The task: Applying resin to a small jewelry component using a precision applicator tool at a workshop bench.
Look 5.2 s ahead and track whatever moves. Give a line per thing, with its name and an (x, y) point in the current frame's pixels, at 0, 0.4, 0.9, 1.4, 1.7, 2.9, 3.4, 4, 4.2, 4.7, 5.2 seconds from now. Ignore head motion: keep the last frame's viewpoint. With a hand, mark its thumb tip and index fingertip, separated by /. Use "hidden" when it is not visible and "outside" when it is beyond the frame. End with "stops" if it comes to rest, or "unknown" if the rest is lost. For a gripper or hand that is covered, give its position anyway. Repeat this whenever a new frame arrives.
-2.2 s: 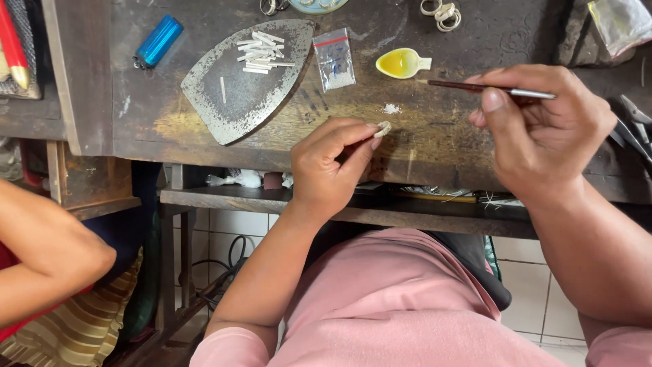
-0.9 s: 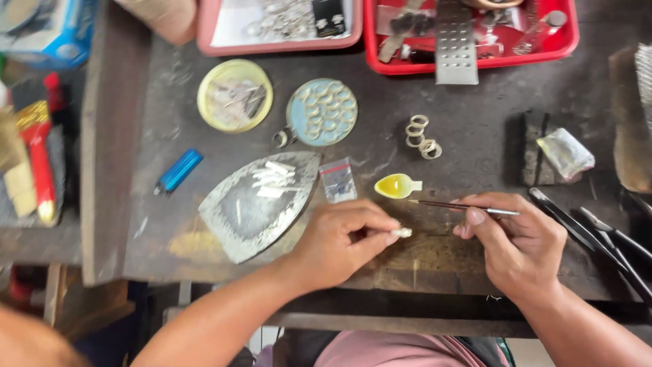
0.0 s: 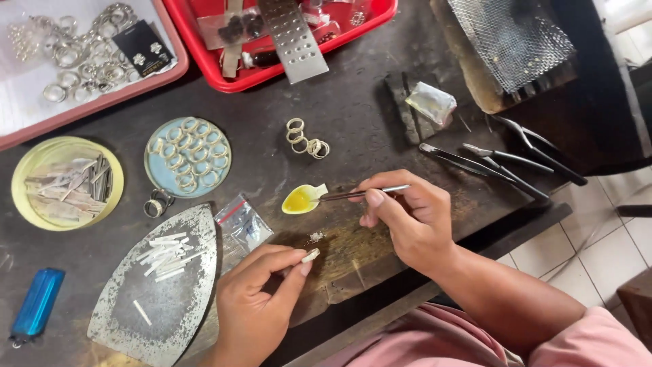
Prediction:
thin dark-red applicator brush: (361, 194) (358, 194) (354, 187) (368, 171) (365, 167) (349, 175) (369, 224) (360, 227) (360, 228) (370, 215) (362, 223)
pale silver ring: (311, 256) (311, 255) (310, 254) (306, 253) (303, 251) (299, 246) (306, 261) (306, 263) (306, 263) (304, 249) (300, 249)
left hand: (307, 261)/(307, 255) (306, 263)/(307, 260) (307, 257)/(306, 255) (304, 254)/(302, 251) (302, 255)/(299, 248) (294, 247)/(292, 241) (299, 258)/(306, 251) (301, 257)/(307, 252) (301, 257)/(306, 252) (307, 257)/(301, 257) (312, 257)/(302, 262)
right hand: (372, 192)/(363, 190) (370, 193)/(361, 192) (364, 185)/(355, 184) (379, 168)/(369, 169) (373, 162)/(369, 161) (349, 170)/(352, 169) (381, 220)/(371, 218) (368, 227)/(363, 223) (368, 228)/(361, 221) (379, 212)/(370, 212) (373, 223)/(362, 215)

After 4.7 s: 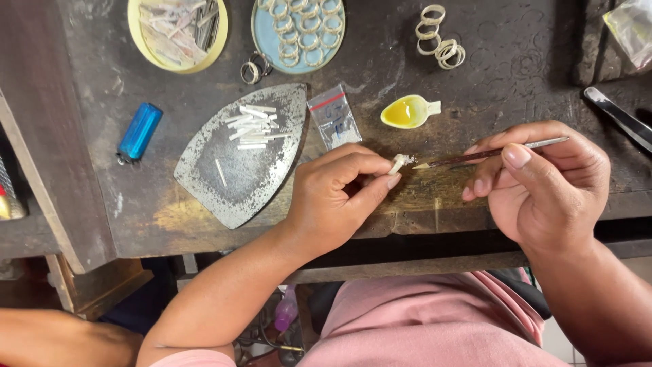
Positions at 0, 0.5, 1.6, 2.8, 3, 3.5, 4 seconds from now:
thin dark-red applicator brush: (491, 153) (476, 159) (502, 138) (502, 148) (479, 153) stops
pale silver ring: (396, 165) (392, 164) (384, 154) (391, 161) stops
left hand: (396, 175)/(392, 173) (402, 178)/(390, 179) (384, 165)/(380, 164) (392, 170)/(389, 172) stops
right hand: (507, 152)/(491, 150) (492, 162)/(479, 150) (507, 131)/(505, 132) (508, 143)/(507, 141) (490, 152)/(483, 148) (478, 153)/(474, 148) (482, 152)/(478, 149)

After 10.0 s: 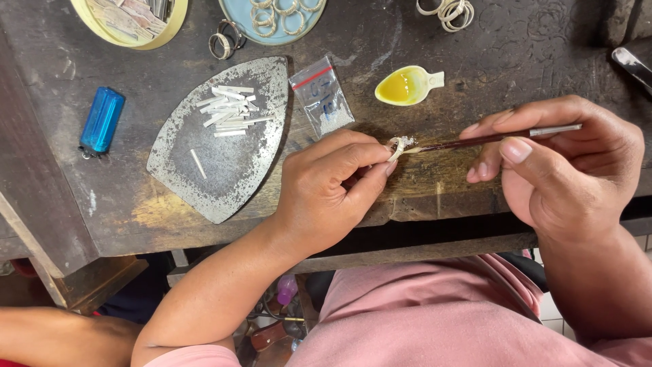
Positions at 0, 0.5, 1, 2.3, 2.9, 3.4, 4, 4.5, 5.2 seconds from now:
thin dark-red applicator brush: (492, 139) (491, 143) (491, 144) (489, 143) (504, 125) (502, 129) (496, 129) (574, 47) (479, 43)
pale silver ring: (396, 149) (397, 149) (396, 149) (393, 150) (391, 148) (384, 147) (358, 139) (365, 145) (371, 148)
left hand: (391, 159)/(389, 157) (390, 158)/(388, 156) (391, 159)/(389, 157) (392, 158)/(391, 162) (387, 159)/(385, 155) (378, 161)/(378, 153) (352, 148)/(352, 138) (357, 154)/(362, 140) (367, 159)/(368, 151)
right hand: (506, 146)/(502, 129) (504, 153)/(502, 134) (504, 154)/(503, 135) (499, 149)/(498, 133) (526, 127)/(517, 120) (521, 131)/(507, 123) (515, 131)/(502, 126) (638, 39)/(587, 27) (492, 43)/(485, 23)

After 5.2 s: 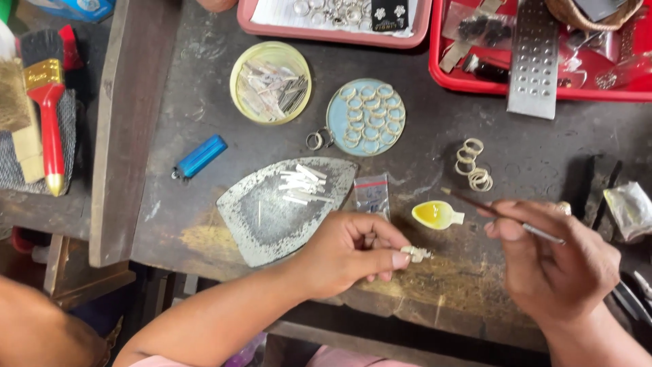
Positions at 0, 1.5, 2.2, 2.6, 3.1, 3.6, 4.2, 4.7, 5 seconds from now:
thin dark-red applicator brush: (502, 215) (506, 250) (506, 249) (509, 248) (508, 250) (510, 248) (511, 250) (519, 241) (520, 248)
right hand: (511, 219)/(507, 204) (518, 257)/(510, 243) (516, 252)/(510, 243) (513, 249)/(509, 243) (512, 253)/(508, 247) (510, 250)/(508, 247) (514, 250)/(510, 253) (515, 245)/(507, 237) (520, 261)/(507, 241)

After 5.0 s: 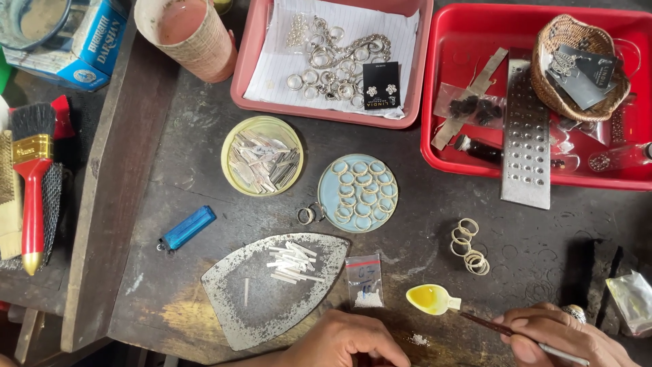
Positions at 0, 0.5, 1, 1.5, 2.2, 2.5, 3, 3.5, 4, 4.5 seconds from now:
right hand: (517, 352)/(503, 327) (515, 337)/(508, 337) (517, 352)/(505, 324) (520, 363)/(507, 324) (516, 324)/(513, 321) (513, 323)/(511, 320) (513, 348)/(510, 316) (514, 352)/(503, 327) (515, 328)/(506, 319) (518, 322)/(518, 319)

